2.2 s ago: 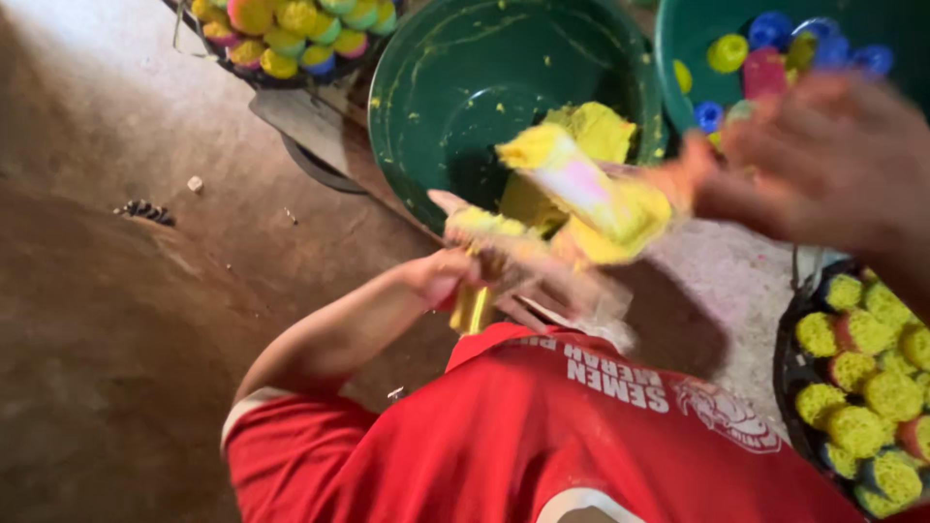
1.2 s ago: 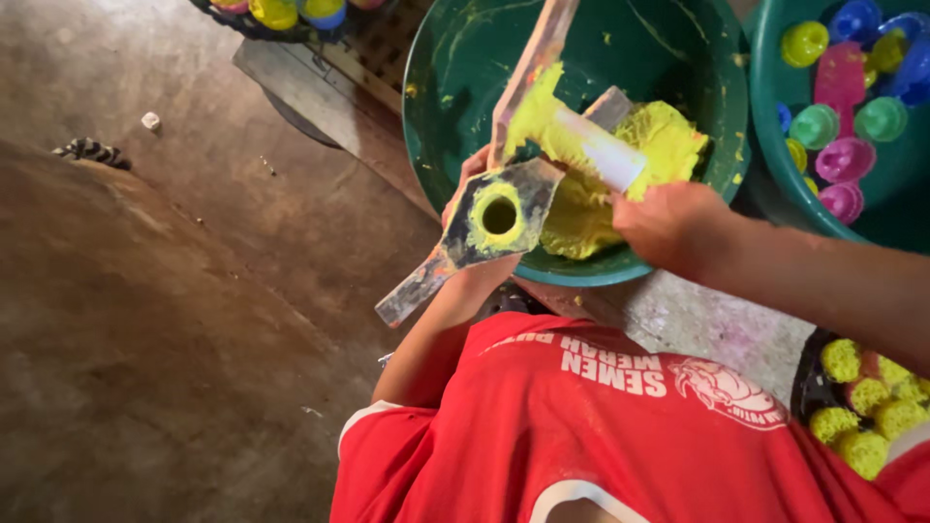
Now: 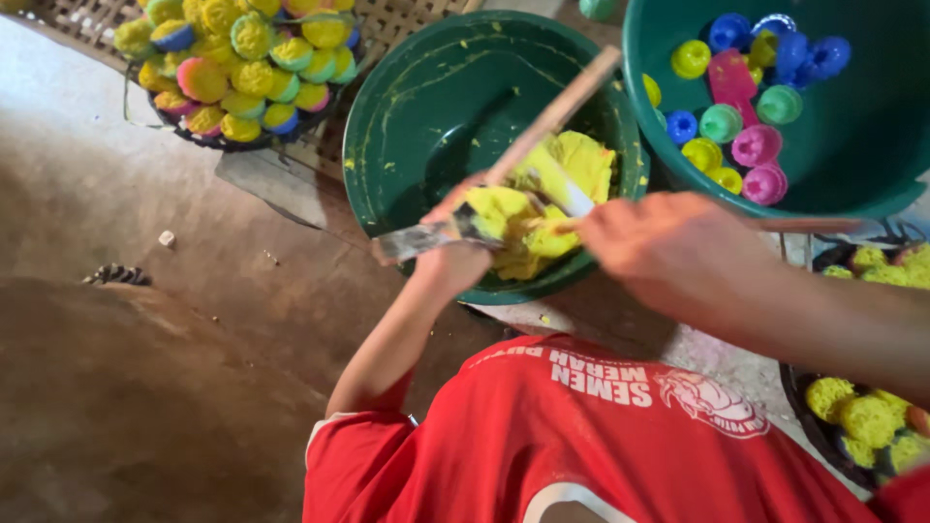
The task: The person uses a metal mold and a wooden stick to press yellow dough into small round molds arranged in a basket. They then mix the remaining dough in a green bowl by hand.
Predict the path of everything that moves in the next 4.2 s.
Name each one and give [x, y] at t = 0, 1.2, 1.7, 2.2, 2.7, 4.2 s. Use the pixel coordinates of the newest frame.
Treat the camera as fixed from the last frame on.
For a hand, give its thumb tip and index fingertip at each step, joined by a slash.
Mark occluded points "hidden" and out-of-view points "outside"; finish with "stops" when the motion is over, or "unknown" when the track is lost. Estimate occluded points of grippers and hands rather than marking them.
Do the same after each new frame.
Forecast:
metal dough press: [487, 211] [432, 170] [455, 135] [412, 112] [730, 356] outside
wooden stick: [697, 225] [582, 160] [561, 184] [543, 205] [464, 186] [464, 186]
left hand: [510, 220]/[500, 173] [474, 143]/[455, 106] [479, 155]/[457, 103] [465, 166]/[461, 130] [702, 379]/[723, 337] outside
right hand: [616, 248]/[603, 225] [619, 194]/[607, 159] [567, 198]/[560, 160] [611, 180]/[599, 128] [873, 446]/[900, 382] outside

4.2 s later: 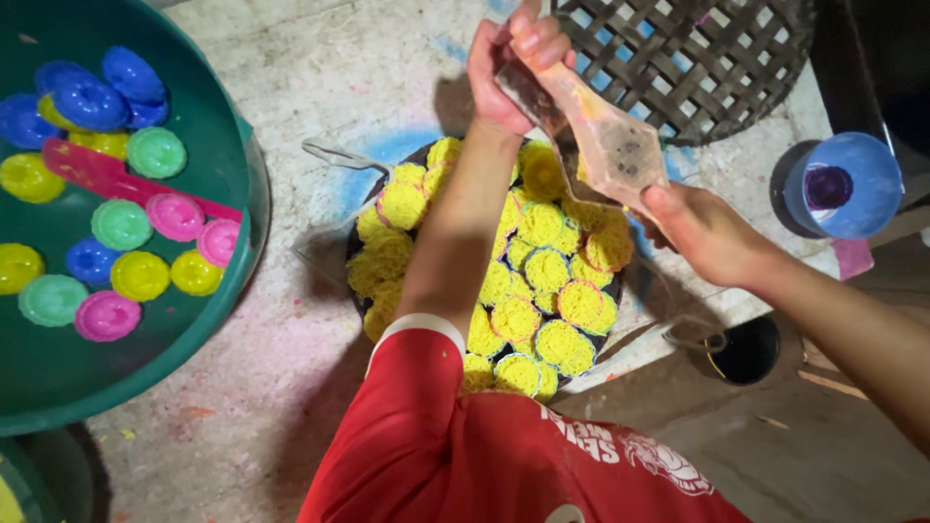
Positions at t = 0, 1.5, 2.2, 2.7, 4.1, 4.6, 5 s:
metal dough press: [603, 145] [593, 110] [605, 160] [605, 160] [605, 160] hidden hidden
left hand: [504, 27]/[514, 35] [369, 3]/outside [197, 429]/[211, 401] [215, 438]/[223, 415] [247, 510]/[246, 481] outside outside
right hand: [654, 191]/[641, 227] [654, 203]/[599, 194] [600, 152]/[650, 116] [491, 198]/[488, 187] [481, 357]/[482, 334] outside outside

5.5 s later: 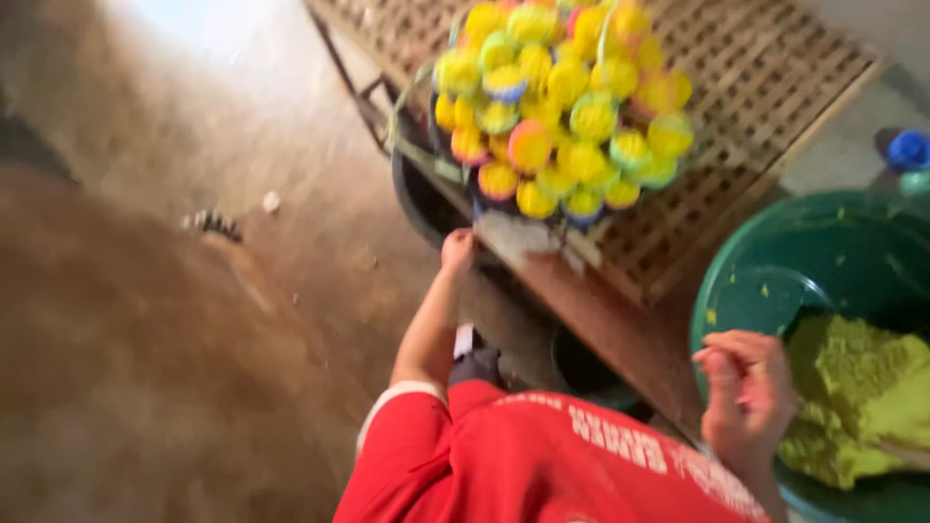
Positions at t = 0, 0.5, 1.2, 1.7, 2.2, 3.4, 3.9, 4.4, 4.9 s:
blue plastic bucket: hidden hidden [367, 303] [581, 438] [609, 446] [556, 448] [365, 360] [455, 242] hidden
crumpled pale purple plastic bag: hidden hidden hidden hidden hidden hidden [433, 403] [621, 306] [691, 421]
left hand: [480, 220]/[482, 216] [464, 231]/[442, 224] [279, 374]/[254, 350] [487, 439]/[469, 409] [521, 442]/[505, 411] [446, 468]/[432, 431] [321, 401]/[298, 391] [429, 253]/[405, 246] [431, 276]/[409, 271]
right hand: [714, 353]/[710, 350] [652, 327]/[659, 316] [652, 356]/[642, 343] [626, 431]/[607, 400] [541, 386]/[517, 343] [521, 439]/[508, 425] [424, 388]/[408, 379] [660, 301]/[663, 307] [718, 415]/[715, 408]

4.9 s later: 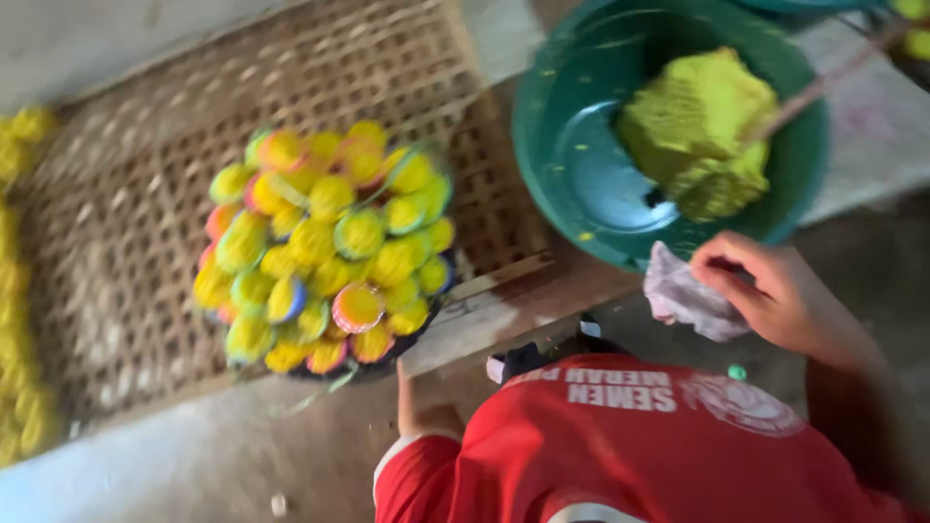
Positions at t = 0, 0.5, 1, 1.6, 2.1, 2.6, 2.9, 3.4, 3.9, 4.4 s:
wooden stick: [806, 96] [806, 96] [850, 219] outside outside [919, 260] outside outside stops
lump of yellow dough: [700, 131] [700, 131] [700, 131] [714, 219] [716, 245] [737, 196] [702, 186] [715, 172] [754, 158] [807, 139]
dark green mixing bowl: [671, 131] [671, 131] [671, 131] [671, 131] [671, 131] [671, 131] [671, 131] [686, 190] [859, 197] [855, 225]
crumpled pale purple plastic bag: [692, 295] [913, 259] stops
left hand: [408, 313]/[387, 323] [326, 361]/[307, 367] [729, 268]/[748, 227] [799, 227]/[804, 215] [801, 253]/[789, 167] [769, 281]/[726, 220] [707, 188]/[650, 173] [665, 163]/[684, 149] [790, 132]/[853, 70] [722, 101]/[781, 75]
right hand: [710, 273]/[704, 268] outside [838, 186]/[829, 178] outside outside [877, 266]/[890, 248] [826, 183]/[832, 145] [856, 228]/[894, 148] outside outside

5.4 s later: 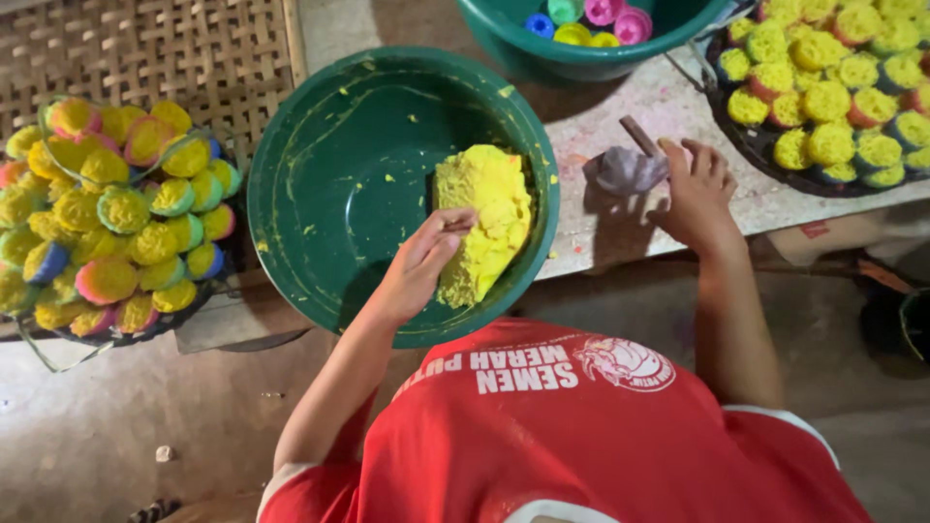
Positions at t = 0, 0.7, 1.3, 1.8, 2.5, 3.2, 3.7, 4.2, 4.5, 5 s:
lump of yellow dough: [482, 221] [444, 261] stops
crumpled pale purple plastic bag: [628, 171] [488, 195] [451, 200] [415, 201] [473, 198] [467, 160] [453, 145] [424, 112] [421, 111] [448, 126]
left hand: [455, 239]/[471, 217] [419, 209]/[430, 186] [361, 209]/[361, 187] [336, 236]/[327, 207] [381, 205]/[385, 164] [428, 171]/[433, 131] [405, 154]/[420, 133] [367, 143]/[375, 126] [364, 142]/[373, 125] [386, 144]/[399, 121]
right hand: [655, 197]/[658, 152] [542, 155]/[534, 147] [537, 164]/[517, 175] [474, 193]/[477, 184] [509, 195]/[495, 182] [450, 170]/[450, 162] [445, 146]/[450, 132] [511, 179]/[510, 168] [521, 182]/[517, 173] [500, 132]/[471, 128]

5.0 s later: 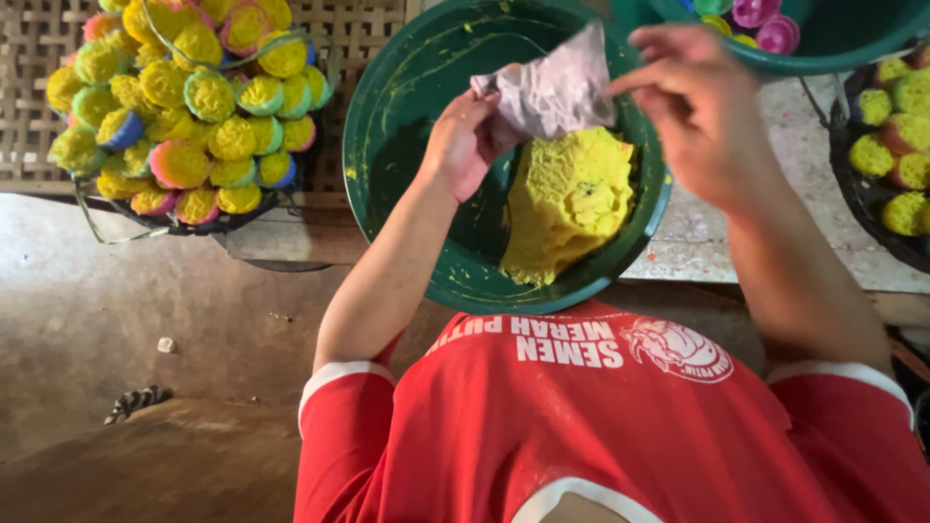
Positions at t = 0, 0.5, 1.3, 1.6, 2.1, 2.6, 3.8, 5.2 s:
lump of yellow dough: [570, 200] [570, 200] [570, 200] [570, 200] [570, 200] [570, 200] [570, 200] [554, 231]
crumpled pale purple plastic bag: [552, 92] [570, 122] [543, 82] [539, 64] [550, 61] [578, 60] [604, 137] hidden
left hand: [493, 95]/[512, 74] [527, 151]/[547, 88] [493, 136]/[498, 73] [484, 122]/[486, 56] [494, 118]/[496, 45] [516, 117]/[519, 48] [567, 155]/[584, 88] [435, 102]/[418, 45]
right hand: [636, 105]/[610, 93] [561, 132]/[572, 102] [618, 133]/[623, 119] [647, 174]/[650, 156] [648, 176]/[666, 159] [649, 173]/[677, 162] [593, 154]/[595, 83] [613, 213]/[578, 218]

